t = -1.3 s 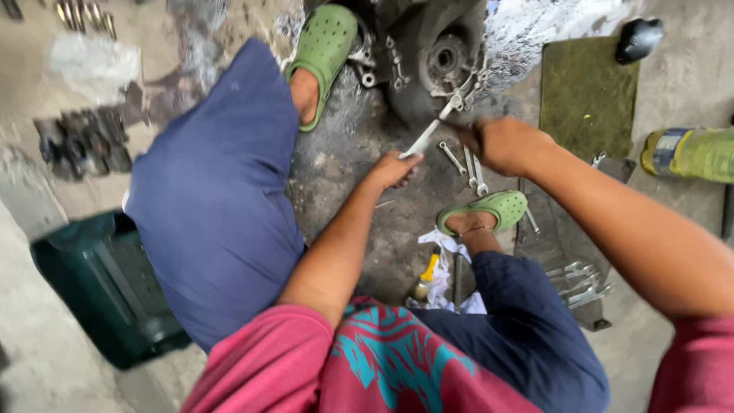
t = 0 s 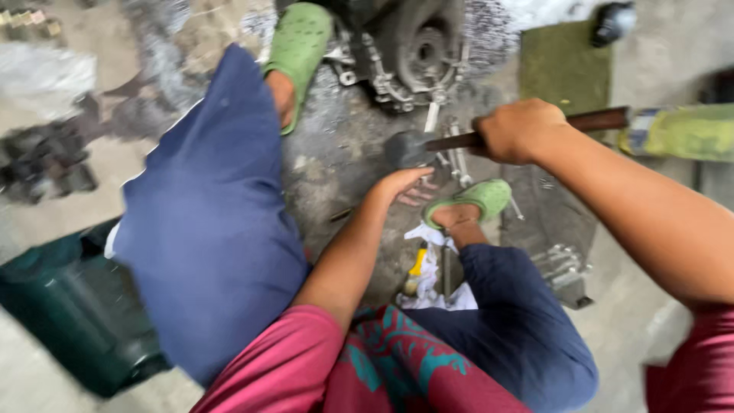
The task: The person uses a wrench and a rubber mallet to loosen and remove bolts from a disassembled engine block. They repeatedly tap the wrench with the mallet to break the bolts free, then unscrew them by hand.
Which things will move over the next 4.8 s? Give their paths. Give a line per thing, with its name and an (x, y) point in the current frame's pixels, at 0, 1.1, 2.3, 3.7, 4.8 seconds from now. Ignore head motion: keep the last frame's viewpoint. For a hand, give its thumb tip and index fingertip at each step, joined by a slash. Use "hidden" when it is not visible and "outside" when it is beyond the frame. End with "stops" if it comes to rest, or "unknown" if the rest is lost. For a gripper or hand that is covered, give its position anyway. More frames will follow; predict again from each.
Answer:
black rubber mallet with wooden handle: (482, 138) (529, 76) (496, 196) (613, 267) (616, 177)
large silver combination wrench: (432, 118) (428, 129) (438, 132) stops
left hand: (439, 168)/(442, 179) (429, 145)/(431, 159) (410, 96)/(412, 82) (502, 113)/(503, 62) (463, 55)/(454, 13)
right hand: (470, 150)/(488, 141) (517, 107)/(525, 117) (492, 196)/(483, 196) (634, 244)/(617, 244) (609, 215)/(625, 219)

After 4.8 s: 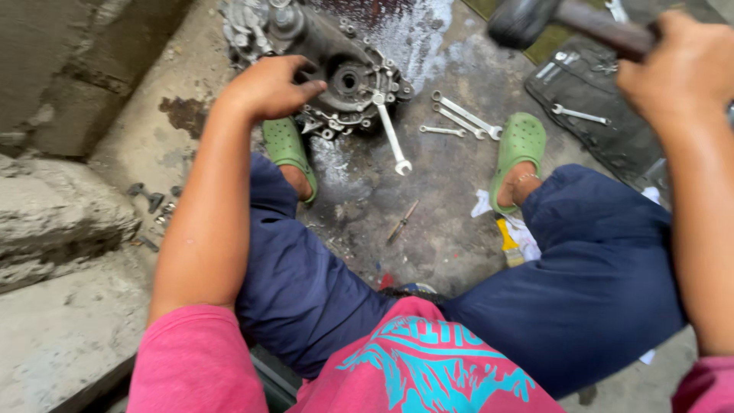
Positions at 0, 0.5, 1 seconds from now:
black rubber mallet with wooden handle: (591, 25) (557, 25) (528, 24)
left hand: (321, 87)/(307, 67) (305, 93)/(292, 75) (313, 88)/(298, 70)
right hand: (622, 63)/(651, 50) (565, 122)/(578, 111) (552, 9)/(563, 3)

